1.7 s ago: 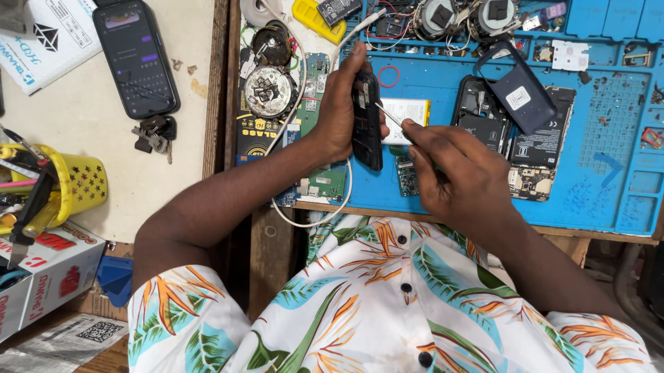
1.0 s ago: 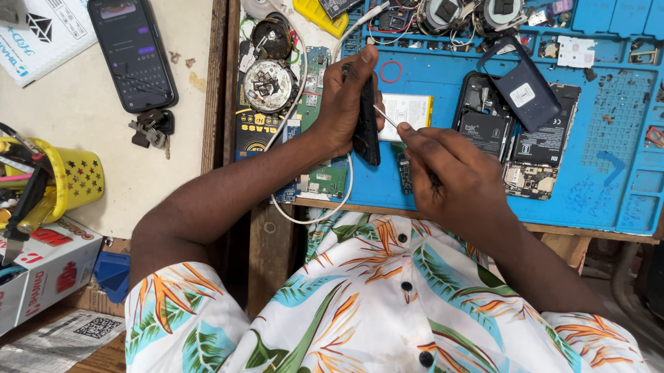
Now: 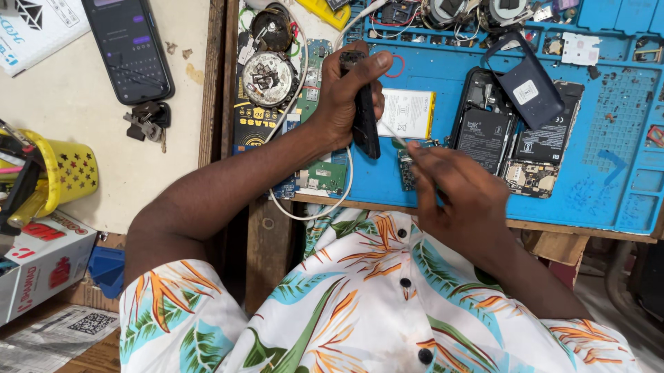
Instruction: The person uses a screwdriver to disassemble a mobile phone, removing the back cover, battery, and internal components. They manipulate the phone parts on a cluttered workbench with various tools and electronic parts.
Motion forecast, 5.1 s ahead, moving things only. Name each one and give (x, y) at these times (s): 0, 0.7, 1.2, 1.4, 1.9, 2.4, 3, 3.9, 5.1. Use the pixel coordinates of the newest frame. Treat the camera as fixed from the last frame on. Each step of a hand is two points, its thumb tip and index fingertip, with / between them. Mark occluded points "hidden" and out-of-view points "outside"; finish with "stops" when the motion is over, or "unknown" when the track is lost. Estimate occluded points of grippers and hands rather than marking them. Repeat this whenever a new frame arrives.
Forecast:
green-handled screwdriver: (406, 145) (403, 131) (402, 141) (408, 142) (407, 144) (412, 148) (429, 143) (402, 123) (389, 130)
left hand: (382, 57)/(364, 78) (382, 63)/(367, 83) (384, 67)/(371, 81) (387, 69)/(375, 82) (394, 76)/(373, 88) (396, 78)/(375, 84) (403, 84)/(373, 80) (404, 84)/(373, 78) (387, 83)/(373, 52)
right hand: (420, 170)/(414, 149) (413, 150)/(407, 129) (405, 148)/(398, 132) (408, 146)/(405, 138) (408, 152)/(400, 135) (409, 154)/(403, 139) (418, 141)/(415, 123) (415, 153)/(399, 116) (404, 164)/(390, 127)

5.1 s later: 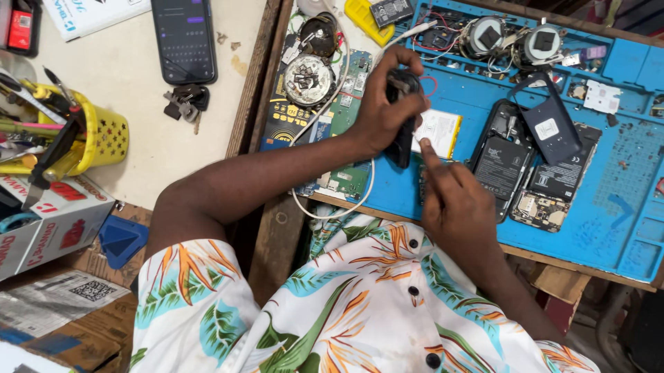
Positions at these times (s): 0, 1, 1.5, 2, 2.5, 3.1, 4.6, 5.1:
green-handled screwdriver: (421, 146) (418, 155) (420, 151) (417, 168) (419, 182) (426, 173) (420, 158) (432, 156)
left hand: (425, 102)/(416, 72) (421, 92)/(404, 79) (425, 99)/(402, 83) (424, 94)/(405, 82) (427, 99)/(412, 81) (420, 84)/(415, 73) (429, 86)/(424, 74) (431, 90)/(432, 64)
right hand: (429, 181)/(424, 143) (428, 197)/(422, 152) (430, 190)/(422, 147) (420, 192)/(416, 159) (416, 188)/(414, 158) (426, 186)/(420, 152) (433, 196)/(423, 156) (440, 192)/(435, 155)

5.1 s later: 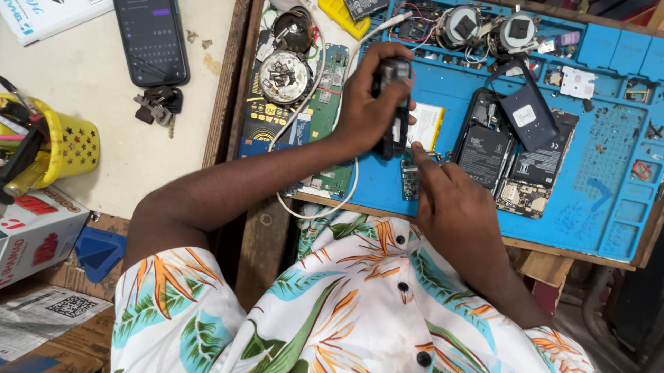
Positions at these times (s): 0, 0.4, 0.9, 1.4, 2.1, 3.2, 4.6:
black keypad phone body: (388, 110) (384, 110) (375, 107) (378, 105) (380, 108) (386, 116) (390, 125)
green-handled screwdriver: (414, 150) (441, 170) (426, 149) (427, 146) (491, 122) (505, 107) (472, 125)
phone front cover with keypad: (400, 109) (402, 106) (394, 102) (403, 100) (430, 95) (452, 89) (459, 87)
left hand: (410, 82)/(410, 55) (396, 82)/(409, 51) (378, 78)/(400, 46) (372, 78)/(407, 36) (378, 77)/(413, 45) (388, 57)/(428, 76) (404, 68)/(433, 93)
right hand: (423, 186)/(417, 149) (425, 180)/(429, 145) (400, 161)/(424, 135) (407, 148)/(427, 127) (461, 126)/(490, 109) (485, 108)/(505, 97) (471, 132)/(481, 123)

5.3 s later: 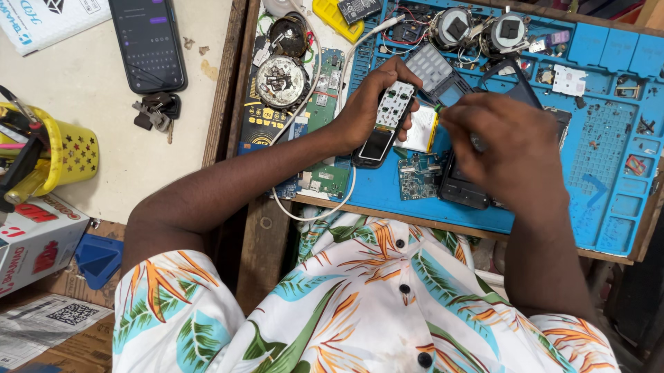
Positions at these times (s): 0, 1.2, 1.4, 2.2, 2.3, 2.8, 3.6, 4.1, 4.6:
green-handled screwdriver: (444, 112) (456, 132) (449, 133) (447, 144) (447, 148) (436, 152) (440, 151) (439, 147) (439, 144)
left hand: (391, 71)/(417, 87) (393, 66)/(424, 87) (396, 65)/(427, 89) (389, 60)/(423, 78) (388, 54)/(422, 74) (387, 56)/(421, 75) (390, 57)/(420, 75) (390, 56)/(422, 73) (377, 54)/(413, 61)
right hand: (449, 124)/(450, 118) (454, 134)/(459, 131) (449, 132)/(454, 124) (448, 144)/(455, 141) (445, 151)/(454, 151) (429, 157)/(440, 151) (437, 154)/(443, 148) (436, 150)/(444, 143) (441, 143)/(445, 139)

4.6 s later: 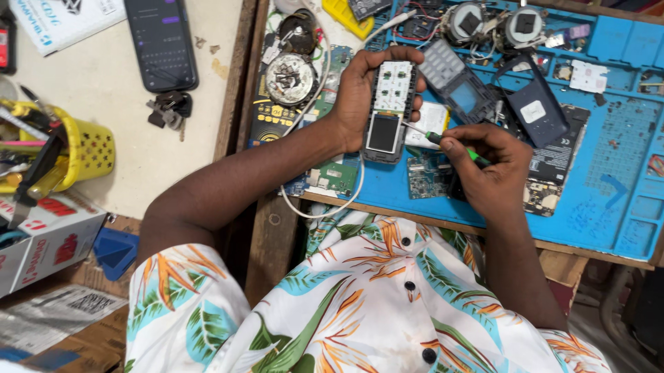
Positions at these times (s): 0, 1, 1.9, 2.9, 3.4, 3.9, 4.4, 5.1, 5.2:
black keypad phone body: (389, 111) (396, 115) (462, 116) (436, 107) (431, 101) (430, 98) (431, 93) (439, 98) (440, 98)
green-handled screwdriver: (445, 143) (449, 143) (510, 106) (468, 157) (471, 149) (474, 142) (487, 135) (463, 126) (464, 126)
left hand: (382, 53)/(419, 60) (372, 66)/(379, 63) (423, 84)/(455, 101) (421, 84)/(452, 112) (414, 81)/(444, 113) (410, 74)/(447, 111) (409, 79)/(447, 96) (431, 108)/(435, 70) (433, 114)/(438, 72)
right hand: (447, 142)/(452, 138) (405, 156)/(442, 144) (493, 134)/(527, 102) (477, 174)/(479, 149) (478, 165)/(476, 144) (473, 150)/(477, 131) (479, 156)/(490, 138) (433, 148)/(461, 121) (439, 149)/(463, 123)

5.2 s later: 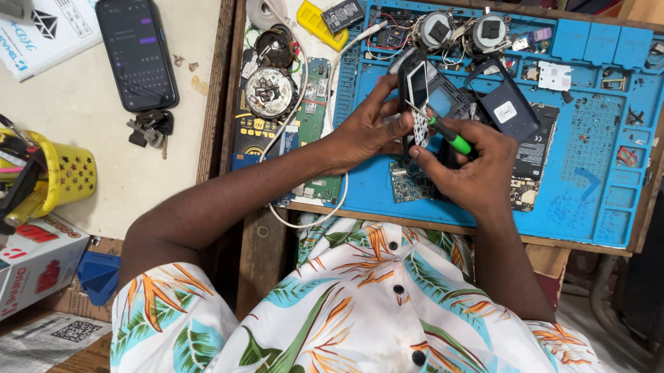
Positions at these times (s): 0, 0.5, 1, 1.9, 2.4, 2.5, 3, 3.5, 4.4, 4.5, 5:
black keypad phone body: (415, 102) (415, 116) (415, 119) (419, 122) (412, 116) (412, 117) (403, 116) (396, 151) (396, 151) (396, 153) (392, 139)
green-handled screwdriver: (441, 127) (442, 122) (444, 118) (444, 121) (441, 128) (441, 128) (439, 138) (474, 146) (434, 150) (433, 150) (452, 136)
left hand: (408, 118)/(412, 75) (418, 133)/(428, 95) (417, 133)/(428, 99) (426, 136)/(423, 106) (422, 142)/(418, 103) (421, 142)/(417, 102) (418, 129)/(417, 99) (415, 186)/(433, 132) (421, 185)/(422, 149) (413, 195)/(425, 150) (401, 179)/(429, 114)
right hand: (418, 152)/(440, 125) (438, 152)/(445, 132) (445, 156)/(446, 135) (443, 162)/(440, 139) (438, 155)/(429, 138) (434, 158)/(430, 144) (421, 164)/(434, 135) (429, 163)/(446, 148) (415, 179)/(429, 159) (424, 175)/(433, 157) (439, 159)/(446, 142)

